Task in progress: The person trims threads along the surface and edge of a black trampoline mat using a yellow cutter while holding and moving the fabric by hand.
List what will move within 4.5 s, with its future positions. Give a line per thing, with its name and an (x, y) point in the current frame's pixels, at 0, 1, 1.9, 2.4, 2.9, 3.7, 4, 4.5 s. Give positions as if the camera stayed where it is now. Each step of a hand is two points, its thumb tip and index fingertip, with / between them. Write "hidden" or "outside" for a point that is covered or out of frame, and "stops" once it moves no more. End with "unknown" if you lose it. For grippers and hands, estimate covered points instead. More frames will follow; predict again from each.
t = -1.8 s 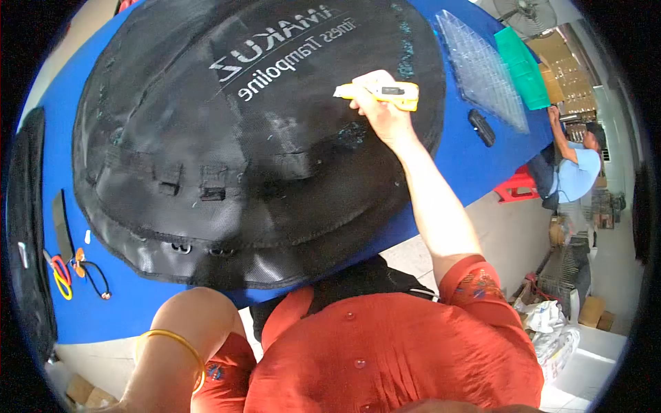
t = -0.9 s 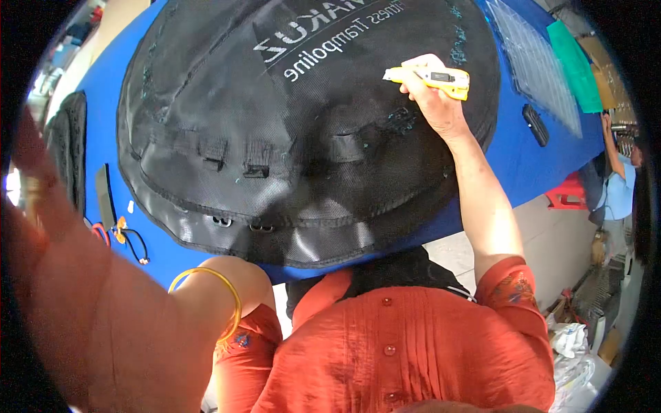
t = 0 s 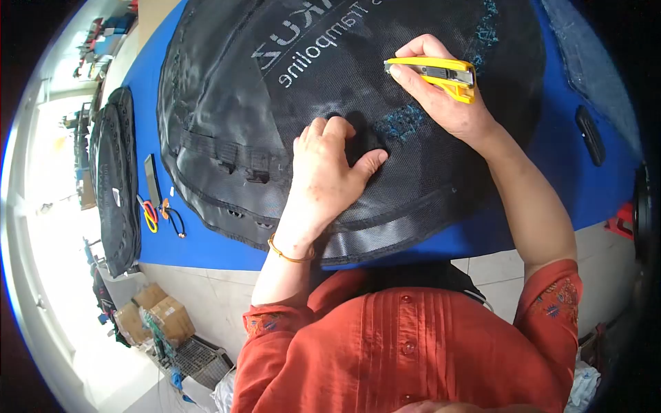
yellow utility cutter: (434, 72) (425, 100) stops
left hand: (373, 151)/(349, 136) (360, 142)/(348, 144) (357, 140)/(346, 145) (358, 140)/(346, 145) (369, 143)/(352, 146) stops
right hand: (393, 71)/(404, 63) (382, 125)/(387, 117) (384, 118)/(388, 111) (386, 123)/(392, 114) (384, 115)/(386, 108) (384, 120)/(389, 112) stops

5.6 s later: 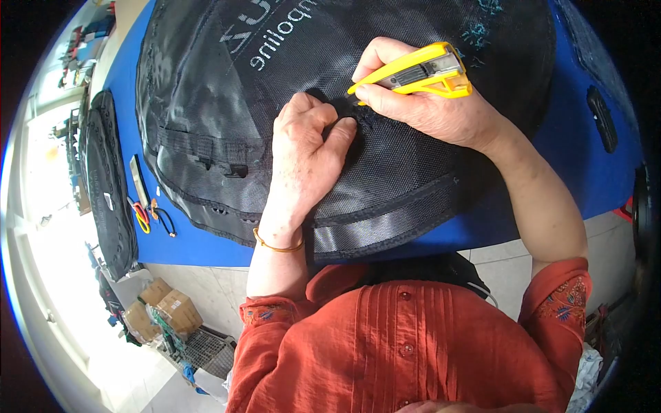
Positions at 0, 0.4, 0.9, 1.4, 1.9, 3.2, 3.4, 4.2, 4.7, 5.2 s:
right hand: (363, 100)/(367, 85) (368, 97)/(374, 88) (374, 95)/(380, 91) (372, 97)/(378, 92) (375, 100)/(383, 92) (372, 99)/(380, 93) (374, 99)/(383, 93) (379, 99)/(387, 93) (379, 102)/(389, 96) (383, 103)/(389, 96)

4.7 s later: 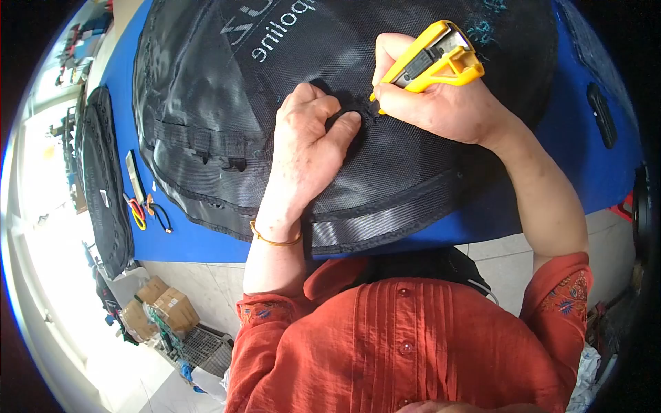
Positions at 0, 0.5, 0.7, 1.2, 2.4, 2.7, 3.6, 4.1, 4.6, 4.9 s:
left hand: (357, 120)/(342, 121) (356, 120)/(340, 123) (354, 115)/(341, 122) (352, 114)/(342, 122) (355, 114)/(343, 124) (353, 112)/(342, 122) (350, 122)/(332, 118) (343, 120)/(330, 119) stops
right hand: (381, 92)/(392, 86) (385, 93)/(392, 86) (377, 86)/(384, 83) (374, 92)/(379, 82) (387, 91)/(394, 84) (387, 92)/(391, 85) (382, 94)/(388, 94) (375, 88)/(379, 86) stops

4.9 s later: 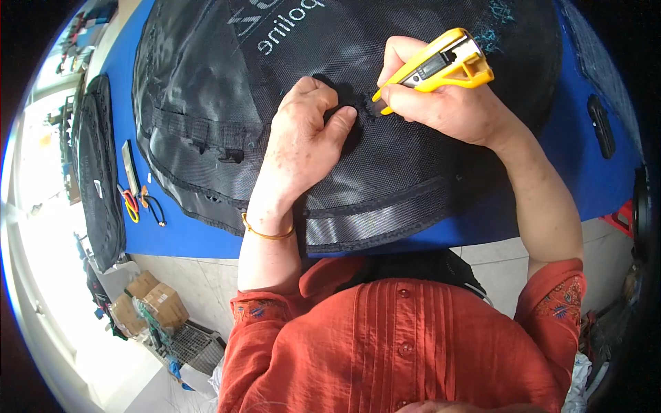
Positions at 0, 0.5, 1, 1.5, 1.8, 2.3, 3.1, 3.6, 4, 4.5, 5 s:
yellow utility cutter: (436, 67) (434, 62) (454, 38) (467, 19) (463, 20) (458, 23) (458, 25) (453, 35) (453, 61) (448, 66) (443, 23)
left hand: (352, 114)/(338, 110) (348, 113)/(335, 111) (349, 114)/(334, 113) (322, 106)/(297, 108) (267, 124)/(258, 126) (254, 143)/(243, 134) (400, 155)/(362, 100) (353, 118)/(357, 103) (355, 116)/(353, 103) stops
right hand: (385, 90)/(390, 85) (398, 97)/(401, 99) (408, 34)/(406, 31) (423, 14)/(420, 11) (421, 14)/(418, 12) (415, 21)/(416, 21) (414, 21)/(413, 19) (407, 37)/(397, 18) (415, 75)/(400, 54) (422, 92)/(405, 67) (401, 66)/(408, 56)

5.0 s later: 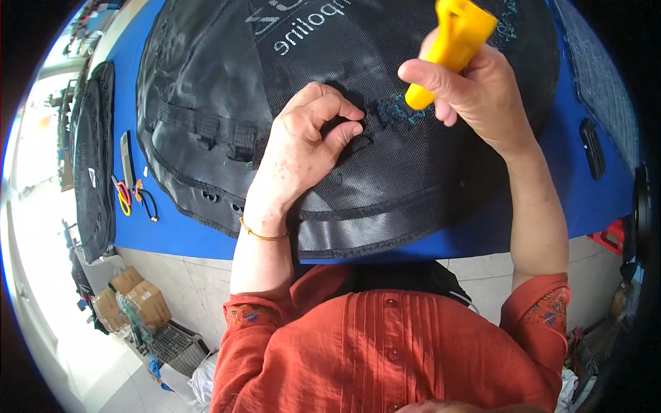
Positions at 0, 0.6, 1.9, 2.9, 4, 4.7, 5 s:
yellow utility cutter: (449, 50) (427, 58) (413, 59) (418, 59) (420, 57) (430, 45) (422, 47)
right hand: (408, 87)/(414, 77) (407, 85)/(398, 70) (397, 81)/(388, 69) (401, 75)/(394, 63) (404, 76)/(393, 60) (416, 57)/(403, 44) (405, 64)/(396, 47)

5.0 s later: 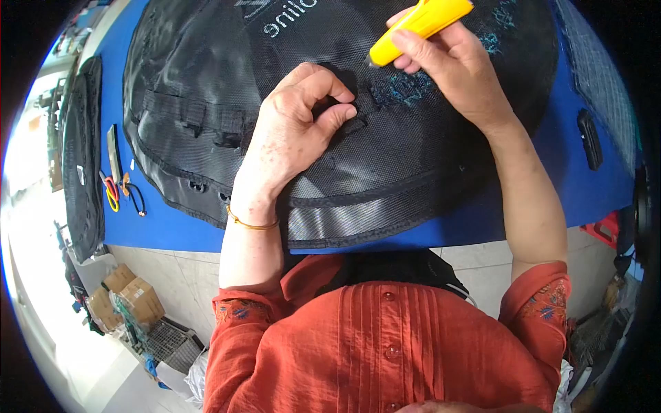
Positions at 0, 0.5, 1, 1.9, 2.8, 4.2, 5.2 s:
yellow utility cutter: (420, 28) (429, 28) (415, 39) (419, 45) (426, 30) (442, 60) (434, 60)
left hand: (353, 112)/(345, 99) (354, 113)/(345, 100) (351, 112)/(344, 98) (350, 112)/(345, 98) (353, 113)/(345, 100) (347, 104)/(326, 107) unknown
right hand: (403, 45)/(392, 28) (417, 27)/(410, 25) (401, 57)/(394, 41) (398, 62)/(394, 49) (404, 37)/(393, 19) (413, 79)/(403, 63) (396, 70)/(397, 61)

